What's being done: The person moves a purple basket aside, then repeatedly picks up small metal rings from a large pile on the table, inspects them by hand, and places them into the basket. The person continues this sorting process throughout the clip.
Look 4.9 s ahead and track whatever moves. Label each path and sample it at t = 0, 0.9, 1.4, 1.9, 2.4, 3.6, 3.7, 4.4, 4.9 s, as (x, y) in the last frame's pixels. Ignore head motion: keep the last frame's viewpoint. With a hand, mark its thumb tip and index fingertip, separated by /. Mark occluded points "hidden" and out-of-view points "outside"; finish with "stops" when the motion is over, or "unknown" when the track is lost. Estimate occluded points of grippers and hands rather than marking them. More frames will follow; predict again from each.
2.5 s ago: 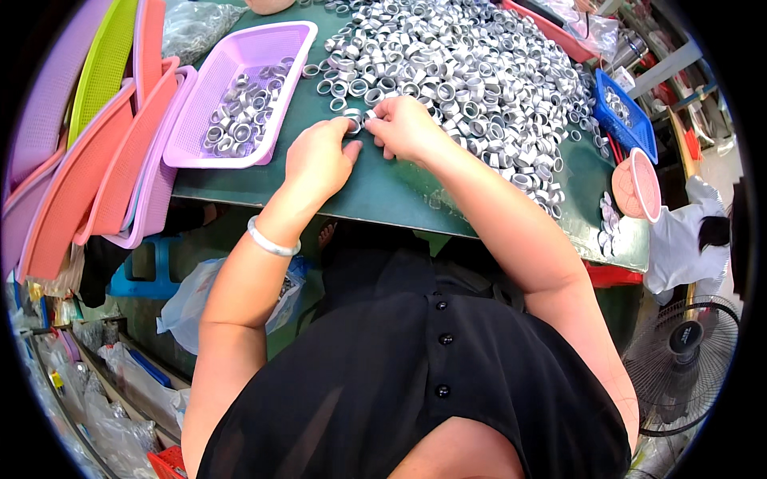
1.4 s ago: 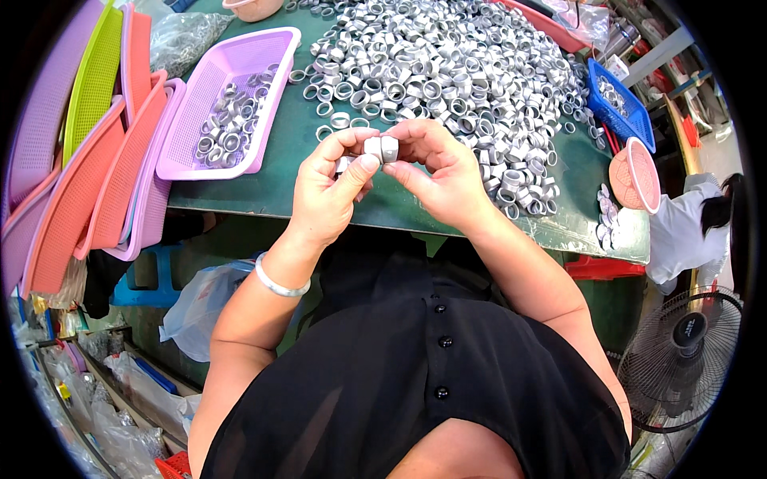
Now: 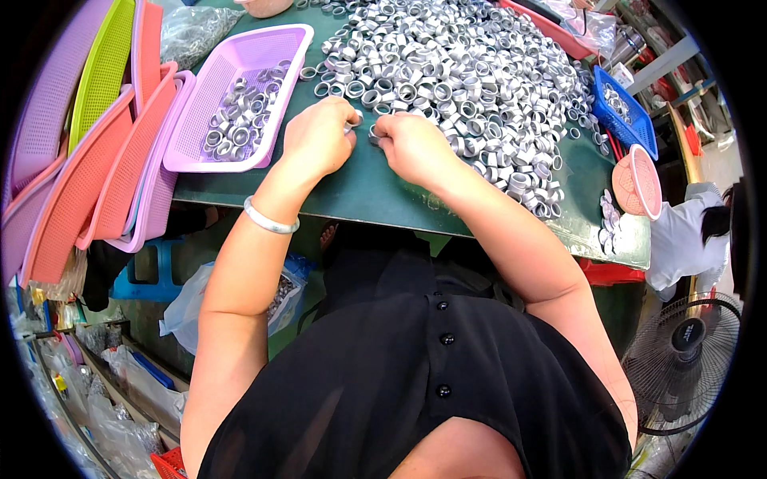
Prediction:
small silver metal ring: (355, 119) (406, 146) (404, 153) (405, 151) (415, 157) (407, 175) (398, 183) hidden hidden
small silver metal ring: (375, 134) (426, 143) (430, 139) (430, 153) (432, 157) (424, 173) (413, 183) hidden hidden
small silver metal ring: hidden (338, 132) (338, 132) (338, 132) (338, 132) (338, 132) (338, 132) (332, 130) (400, 144)
left hand: (349, 137)/(352, 122) (391, 141)/(388, 129) (399, 147)/(397, 139) (395, 146)/(399, 135) (409, 151)/(415, 142) (395, 152)/(413, 158) (389, 158)/(399, 155) (304, 112)/(312, 93) (347, 116)/(343, 91)
right hand: (385, 142)/(379, 135) (437, 147)/(429, 143) (443, 143)/(433, 141) (441, 168)/(432, 134) (432, 169)/(428, 147) (417, 189)/(422, 168) (407, 193)/(410, 165) (330, 145)/(343, 128) (400, 158)/(399, 136)

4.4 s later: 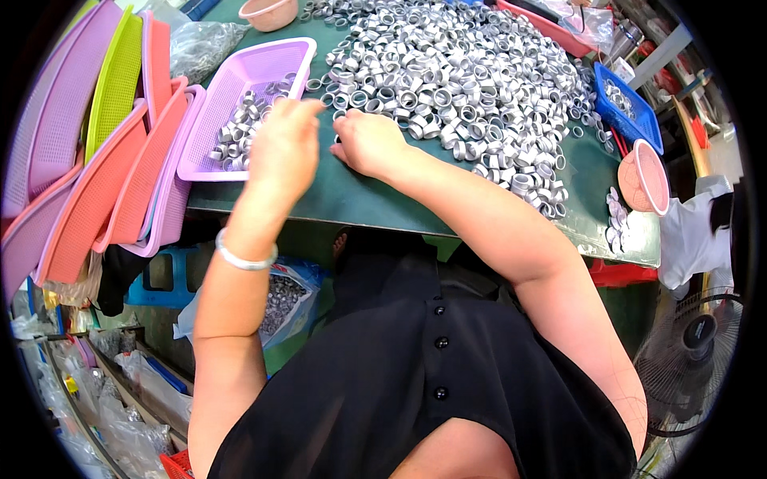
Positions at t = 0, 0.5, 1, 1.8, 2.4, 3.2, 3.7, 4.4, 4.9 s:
small silver metal ring: (338, 139) (401, 150) (456, 164) (477, 189) (495, 175) hidden hidden hidden hidden
small silver metal ring: hidden (349, 117) (437, 160) (438, 188) (464, 185) hidden hidden (478, 217) (477, 221)
left hand: (309, 122)/(316, 105) (352, 125)/(346, 101) (434, 173)/(434, 135) (438, 157)/(456, 171) (454, 170)/(474, 173) (495, 210)/(505, 197) (505, 201)/(501, 202) (501, 186)/(500, 200) (508, 191)/(514, 196)
right hand: (336, 154)/(349, 137) (403, 163)/(401, 142) (452, 179)/(452, 153) (477, 175)/(466, 173) (503, 166)/(493, 165) (515, 229)/(520, 218) (522, 229)/(526, 218) (511, 224)/(519, 212) (512, 218)/(520, 197)

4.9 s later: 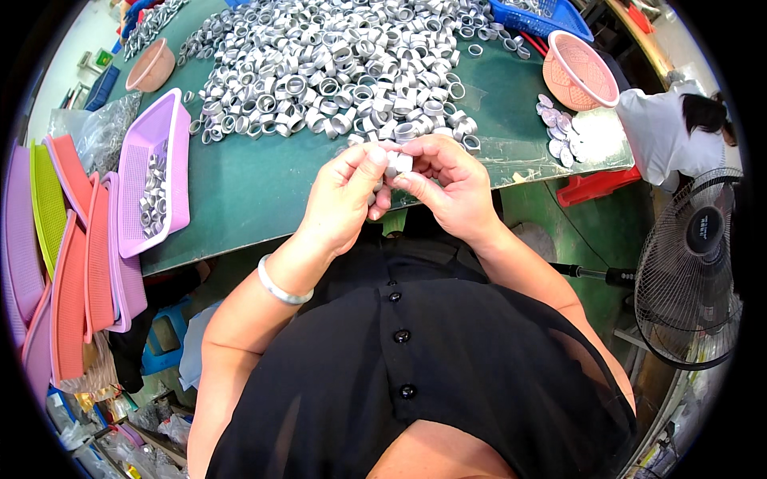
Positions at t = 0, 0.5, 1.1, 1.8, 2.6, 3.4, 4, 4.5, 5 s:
small silver metal ring: hidden (376, 185) (372, 206) hidden hidden hidden hidden hidden hidden
small silver metal ring: (391, 164) (385, 161) (371, 188) hidden hidden hidden hidden hidden hidden
small silver metal ring: (404, 163) (419, 161) (389, 183) hidden hidden hidden hidden hidden hidden
small silver metal ring: hidden hidden hidden hidden (360, 158) (346, 154) (346, 144) (329, 130) (328, 142)
left hand: (382, 151)/(398, 152) (364, 143)/(394, 171) (359, 161)/(385, 170) (270, 138)/(265, 113) (330, 165)/(319, 141) (229, 173)/(219, 158) (350, 162)/(350, 150) (330, 142)/(341, 125) (332, 136)/(344, 115)
right hand: (402, 178)/(403, 151) (433, 138)/(413, 149) (392, 190)/(396, 155) (451, 158)/(451, 147) (380, 176)/(376, 158) (368, 168)/(356, 158) (367, 156)/(358, 130) (357, 148)/(348, 116) (344, 156)/(338, 139)

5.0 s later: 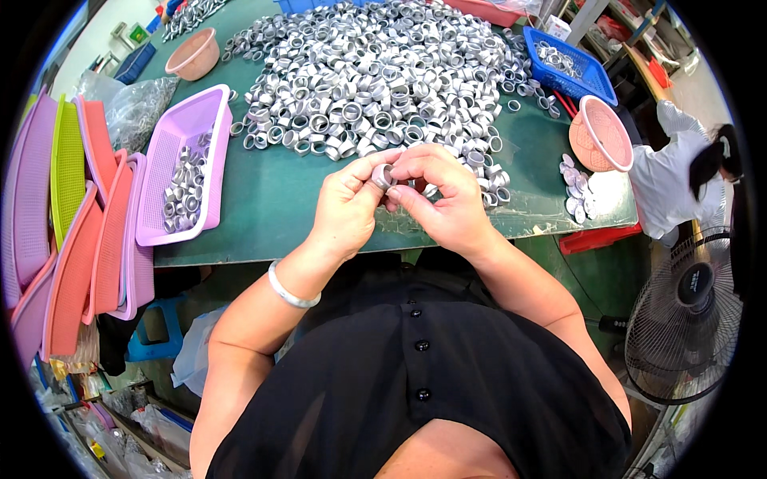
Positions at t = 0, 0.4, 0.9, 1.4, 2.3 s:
left hand: (386, 171)/(399, 152) (385, 170)/(395, 149) (391, 186)/(396, 162) (398, 190)/(394, 156) (391, 188)/(390, 154)
right hand: (398, 192)/(398, 177) (395, 189)/(401, 153) (410, 184)/(414, 149) stops

